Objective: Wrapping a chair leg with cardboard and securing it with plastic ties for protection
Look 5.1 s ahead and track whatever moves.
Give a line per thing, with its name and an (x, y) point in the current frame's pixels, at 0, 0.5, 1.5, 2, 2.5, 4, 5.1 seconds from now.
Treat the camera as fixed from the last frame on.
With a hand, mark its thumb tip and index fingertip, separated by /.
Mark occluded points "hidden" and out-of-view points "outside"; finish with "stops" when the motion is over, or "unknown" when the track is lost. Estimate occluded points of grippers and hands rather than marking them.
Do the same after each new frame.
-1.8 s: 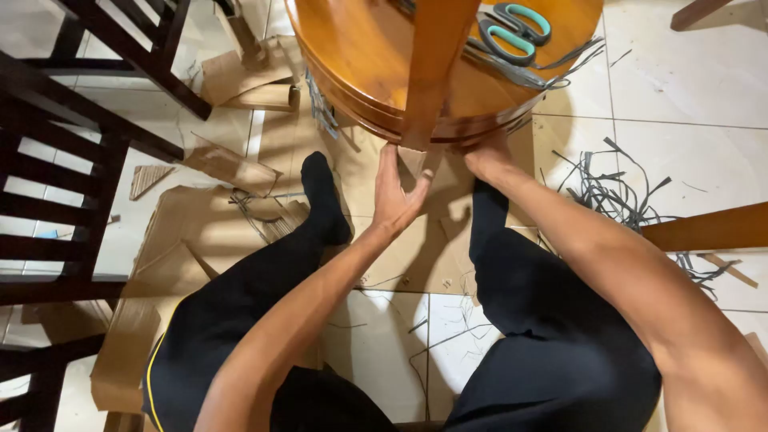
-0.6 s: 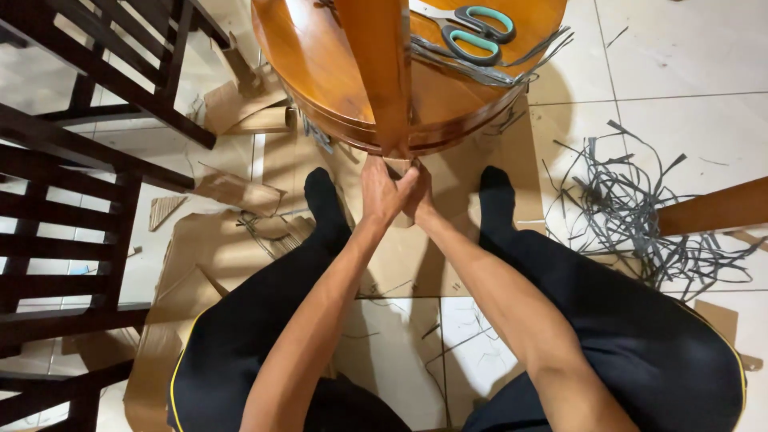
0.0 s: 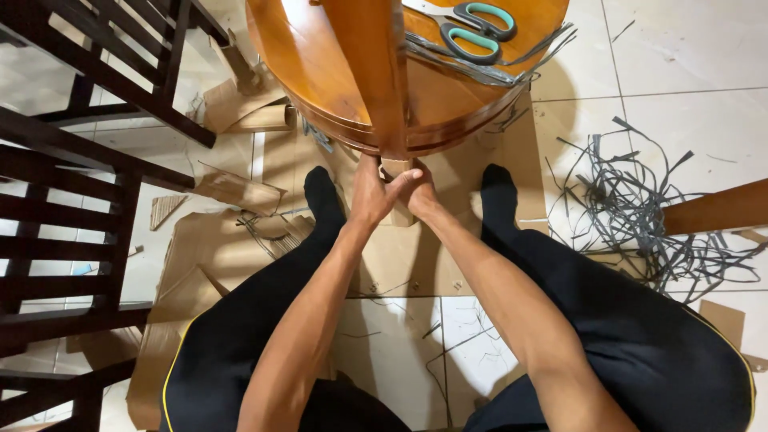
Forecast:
grey plastic tie strip: hidden hidden hidden hidden hidden (436, 199) (413, 182)
left hand: (421, 173)/(384, 139) (425, 180)/(388, 143) (404, 172)/(374, 154) (397, 178)/(372, 160) (398, 187)/(368, 163) (413, 174)/(381, 163) (409, 171)/(382, 165)
right hand: (404, 157)/(397, 154) (398, 225)/(407, 204) (420, 217)/(426, 197) (557, 208)/(562, 203) (559, 214)/(562, 216) (441, 219)/(440, 207) (412, 190)/(407, 179)

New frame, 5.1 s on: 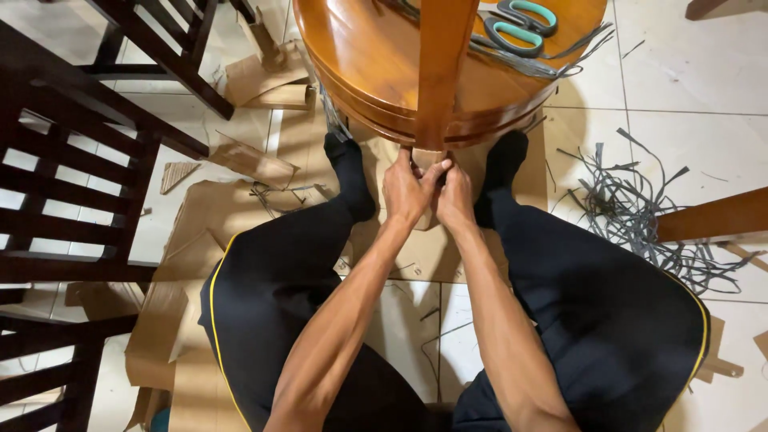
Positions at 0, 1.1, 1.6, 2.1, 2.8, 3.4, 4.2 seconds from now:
grey plastic tie strip: (442, 175) hidden hidden (460, 219) (429, 173) (419, 169) (411, 174)
left hand: (448, 163)/(419, 156) (442, 174)/(417, 152) (414, 162)/(420, 151) (401, 155)/(406, 157) (391, 156)/(400, 159) (386, 162)/(400, 166) (403, 188)/(411, 198)
right hand: (440, 183)/(436, 173) (432, 178)/(428, 190) (444, 160)/(441, 156) (442, 188)/(455, 162) (447, 180)/(450, 170) (438, 174)/(441, 169) (414, 186)/(405, 183)

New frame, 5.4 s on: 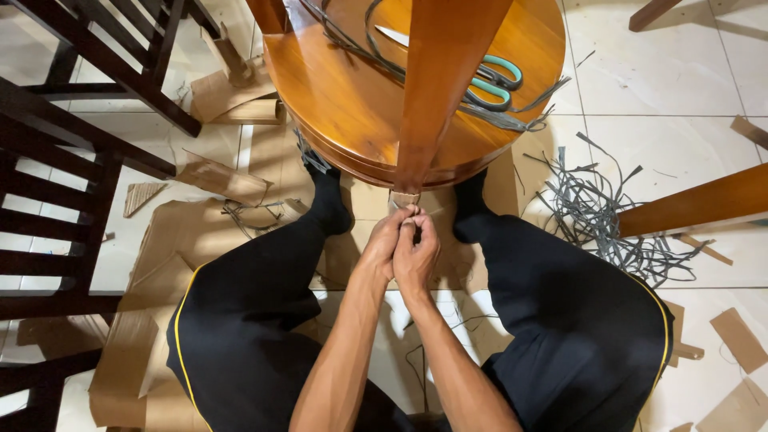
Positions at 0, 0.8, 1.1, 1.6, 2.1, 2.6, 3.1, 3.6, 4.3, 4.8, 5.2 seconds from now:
left hand: (406, 207)/(412, 212) (400, 212)/(401, 219) (404, 213)/(401, 222) (402, 213)/(397, 216) (399, 218)/(386, 214) (402, 216)/(389, 211) (397, 211)/(385, 210) (395, 212)/(376, 213) (405, 215)/(404, 211) stops
right hand: (408, 226)/(404, 227) (411, 215)/(410, 216) (417, 210)/(414, 213) (417, 214)/(422, 214) (404, 216)/(408, 210) (408, 214)/(408, 210) (423, 213)/(417, 212) (432, 209)/(428, 207) (433, 209)/(429, 208) stops

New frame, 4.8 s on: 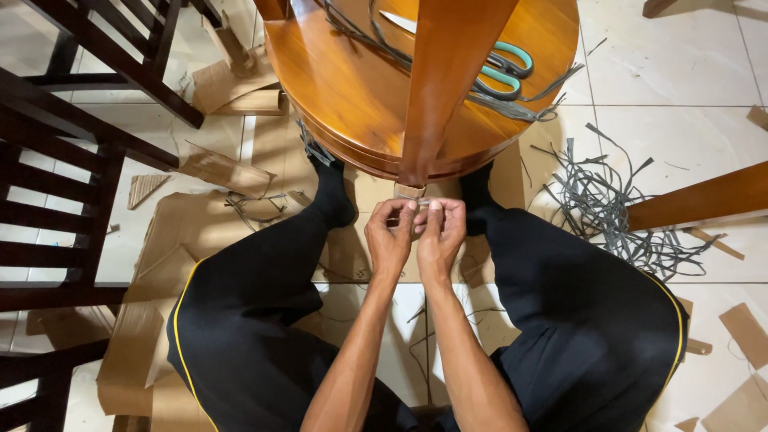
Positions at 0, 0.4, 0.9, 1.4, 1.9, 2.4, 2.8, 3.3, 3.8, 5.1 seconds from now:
left hand: (412, 207)/(413, 207) (410, 210)/(411, 205) (402, 204)/(412, 200) (411, 210)/(412, 203) (399, 208)/(398, 204) (388, 201)/(388, 203) (388, 198)/(389, 200) (386, 198)/(388, 200) (385, 201)/(386, 201) (410, 201)/(413, 195)
right hand: (437, 204)/(431, 203) (443, 207)/(437, 206) (445, 213)/(440, 213) (452, 218)/(447, 218) (459, 221)/(456, 220) (467, 203)/(466, 202) (474, 177)/(476, 179) (427, 197)/(430, 189) (428, 206)/(421, 203) (419, 199)/(412, 198)

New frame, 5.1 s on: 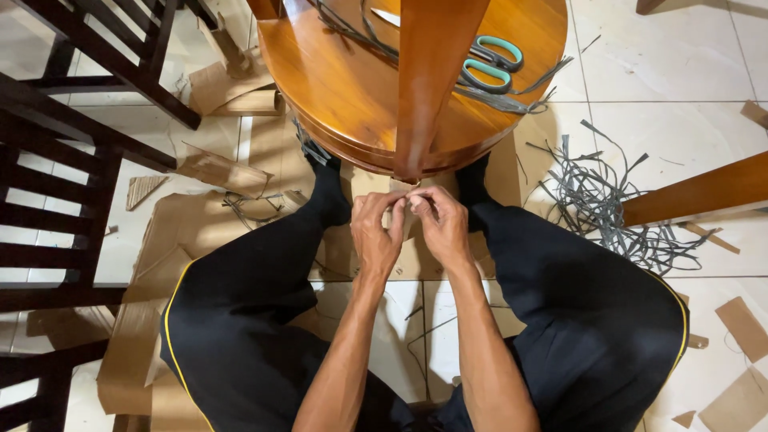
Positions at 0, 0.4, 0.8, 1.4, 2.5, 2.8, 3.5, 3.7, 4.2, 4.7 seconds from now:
left hand: (405, 200)/(408, 195) (410, 201)/(412, 195) (412, 199)/(408, 198) (413, 198)/(412, 200) (397, 194)/(400, 195) (395, 193)/(400, 195) (386, 194)/(391, 193) (382, 196)/(388, 196) (380, 211)/(386, 211) (388, 247)/(392, 244)
right hand: (414, 198)/(408, 197) (413, 203)/(414, 197) (417, 192)/(418, 191) (414, 197)/(416, 202) (428, 197)/(428, 196) (431, 197)/(430, 195) (444, 197)/(442, 184) (449, 198)/(448, 184) (464, 204)/(463, 188) (494, 224)/(491, 209)

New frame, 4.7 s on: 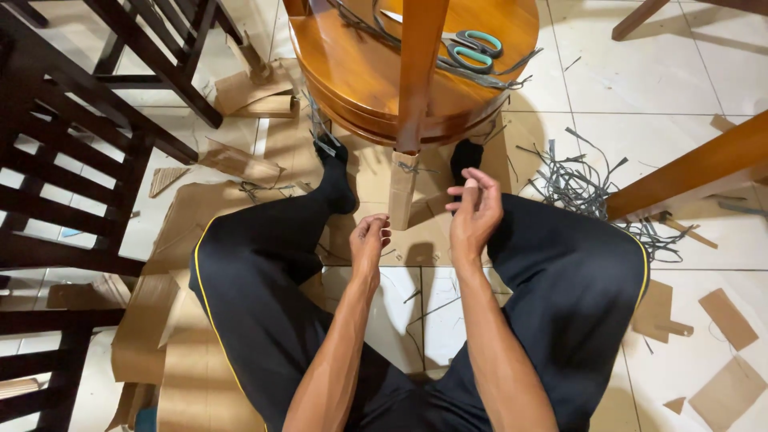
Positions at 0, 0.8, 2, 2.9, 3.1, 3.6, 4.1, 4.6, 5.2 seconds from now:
grey plastic tie strip: hidden hidden hidden hidden hidden (598, 287) (698, 249) (687, 228) hidden
left hand: (385, 217)/(389, 216) (402, 245)/(400, 242) (430, 271)/(430, 269) (423, 275)/(424, 272) (424, 276)/(425, 274) (416, 277)/(418, 276) (418, 276)/(420, 272) (419, 270)/(421, 267) (430, 259)/(436, 250)
right hand: (473, 183)/(470, 171) (557, 247)/(552, 234) (555, 290)/(560, 283) (596, 322)/(592, 308) (566, 311)/(568, 302) (606, 291)/(613, 283) (707, 259)/(703, 260) (691, 238)/(691, 237) (619, 73)/(614, 74)

